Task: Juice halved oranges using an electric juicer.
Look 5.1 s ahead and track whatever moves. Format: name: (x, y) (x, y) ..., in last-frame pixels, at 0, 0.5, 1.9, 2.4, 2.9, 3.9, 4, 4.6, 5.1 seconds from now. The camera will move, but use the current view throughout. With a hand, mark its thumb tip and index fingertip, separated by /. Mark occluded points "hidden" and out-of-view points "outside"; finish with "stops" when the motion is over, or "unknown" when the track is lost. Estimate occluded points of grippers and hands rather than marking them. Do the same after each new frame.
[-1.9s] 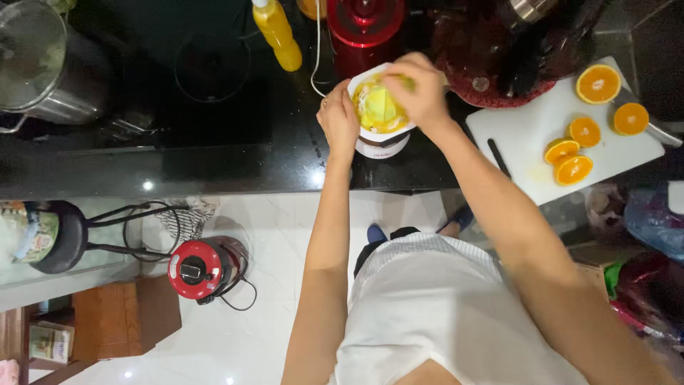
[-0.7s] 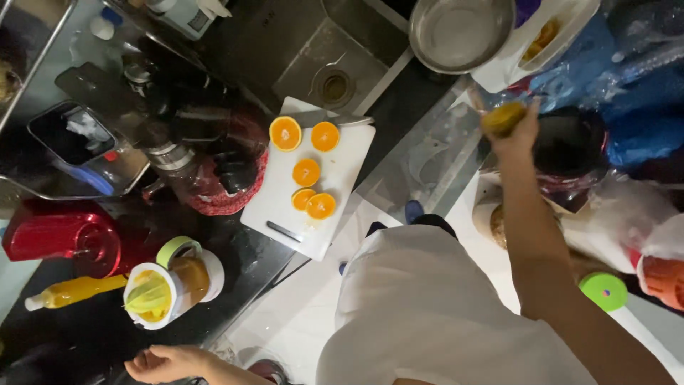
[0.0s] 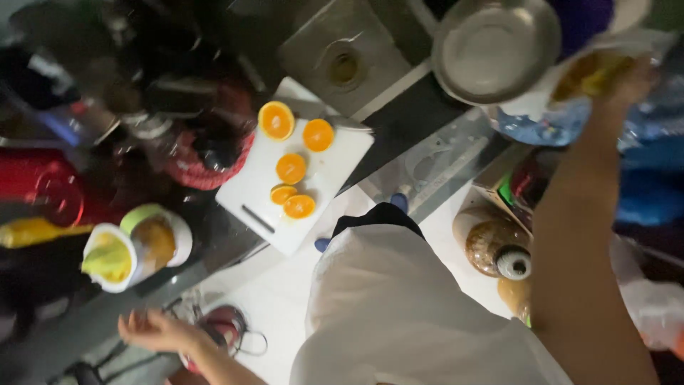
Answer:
large orange half: (276, 120) (276, 120) (164, 231) hidden hidden hidden hidden hidden hidden
left hand: (147, 316)/(122, 318) (279, 161)/(250, 134) (152, 272)/(115, 266) (128, 234)/(134, 222) (127, 235)/(130, 226) (129, 232)/(133, 222) (131, 231)/(137, 222) stops
right hand: (654, 50)/(656, 55) (621, 59)/(617, 51) (159, 256)/(135, 245) (138, 254)/(118, 244) (151, 248)/(142, 238) (149, 247)/(142, 236) (149, 248)/(141, 237) (145, 251)/(134, 239) (145, 249)/(133, 236)

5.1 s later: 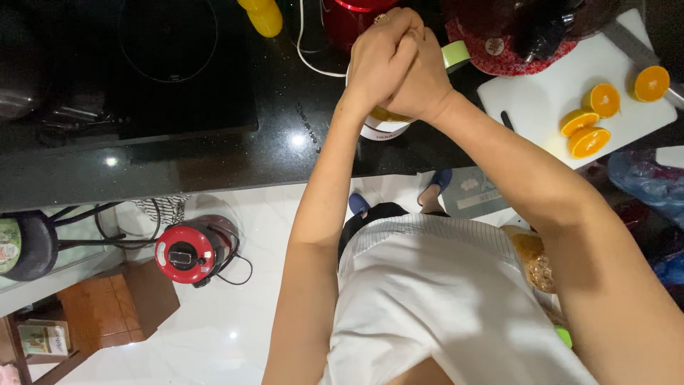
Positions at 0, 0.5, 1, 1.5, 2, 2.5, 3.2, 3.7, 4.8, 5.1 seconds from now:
left hand: (410, 35)/(415, 32) (409, 34)/(414, 31) (407, 33)/(411, 31) (404, 32)/(411, 27) (401, 32)/(407, 26) (396, 27)/(406, 27) (396, 24)/(404, 28) (397, 28)/(405, 20) (395, 29)/(402, 24) (391, 29)/(401, 22)
right hand: (364, 77)/(373, 48) (365, 76)/(373, 44) (365, 73)/(373, 48) (362, 75)/(367, 41) (361, 81)/(363, 48) (361, 71)/(367, 44) (359, 69)/(367, 47) (364, 72)/(363, 37) (373, 83)/(363, 46) (372, 79)/(364, 48)

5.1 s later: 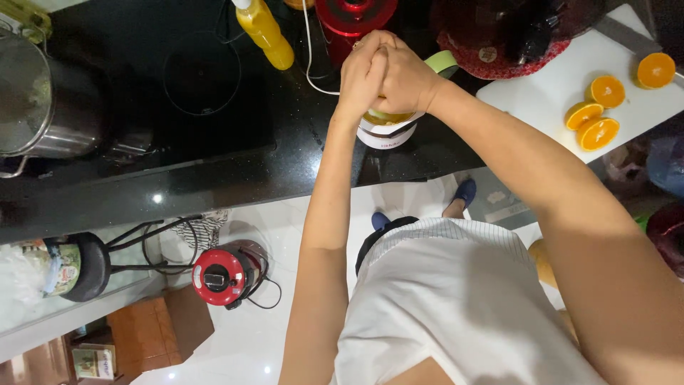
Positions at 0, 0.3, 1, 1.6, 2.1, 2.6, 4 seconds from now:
left hand: (380, 50)/(389, 45) (379, 50)/(389, 46) (379, 47)/(388, 43) (378, 45)/(389, 40) (377, 45)/(388, 41) (375, 45)/(390, 42) (372, 35)/(375, 14)
right hand: (369, 96)/(359, 69) (367, 96)/(358, 72) (367, 95)/(362, 71) (362, 90)/(361, 66) (360, 90)/(360, 67) (359, 89)/(360, 66) (355, 86)/(355, 63)

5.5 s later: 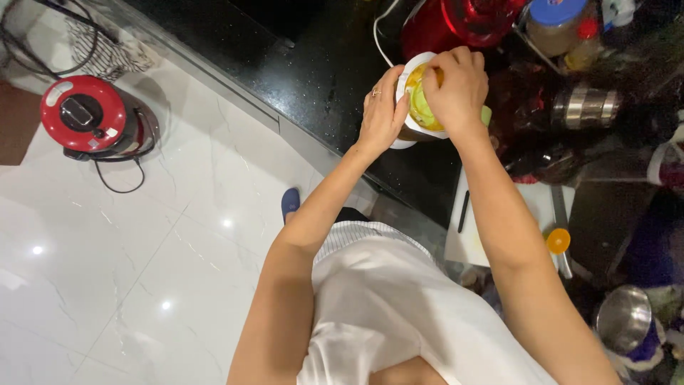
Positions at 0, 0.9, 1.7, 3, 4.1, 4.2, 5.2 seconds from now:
left hand: (405, 96)/(399, 67) (408, 98)/(401, 66) (492, 87)/(492, 75) (485, 86)/(484, 76) stops
right hand: (428, 72)/(432, 66) (422, 76)/(431, 73) (429, 80)/(456, 56) (424, 80)/(458, 58) (411, 76)/(436, 58) (412, 74)/(433, 59) (418, 65)/(441, 55)

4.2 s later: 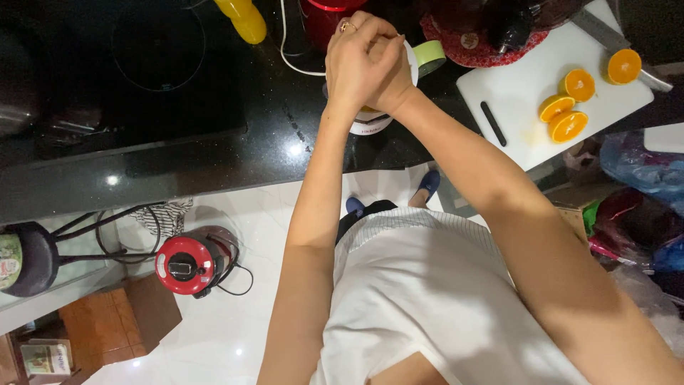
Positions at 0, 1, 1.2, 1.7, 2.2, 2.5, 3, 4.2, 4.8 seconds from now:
right hand: (343, 73)/(351, 45) (342, 63)/(355, 36) (342, 61)/(354, 32) (340, 58)/(360, 20) (337, 45)/(357, 18) (339, 44)/(357, 16) (397, 70)/(413, 45) (339, 55)/(351, 23) (336, 58)/(343, 38)

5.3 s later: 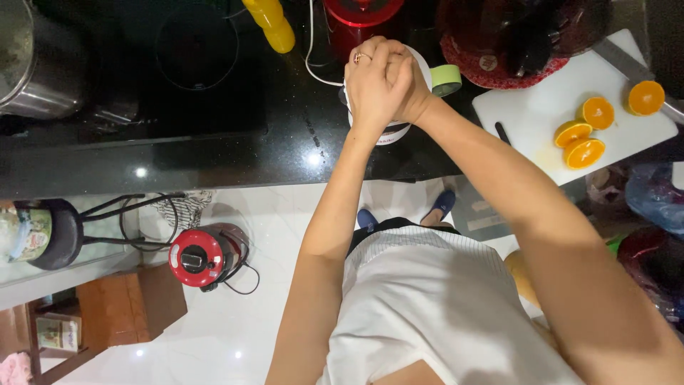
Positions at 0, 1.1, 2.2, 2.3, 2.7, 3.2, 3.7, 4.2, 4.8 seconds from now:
left hand: (409, 62)/(401, 49) (389, 58)/(385, 46) (392, 58)/(385, 46) (394, 57)/(388, 42) (403, 63)/(395, 46) (404, 64)/(396, 46) (404, 63)/(399, 46) (395, 65)/(392, 41) (360, 96)/(343, 77)
right hand: (356, 88)/(357, 67) (365, 104)/(357, 86) (362, 102)/(354, 80) (361, 104)/(356, 80) (358, 97)/(352, 73) (360, 76)/(359, 58) (358, 68)/(364, 54) (358, 75)/(357, 59) (365, 72)/(366, 66)

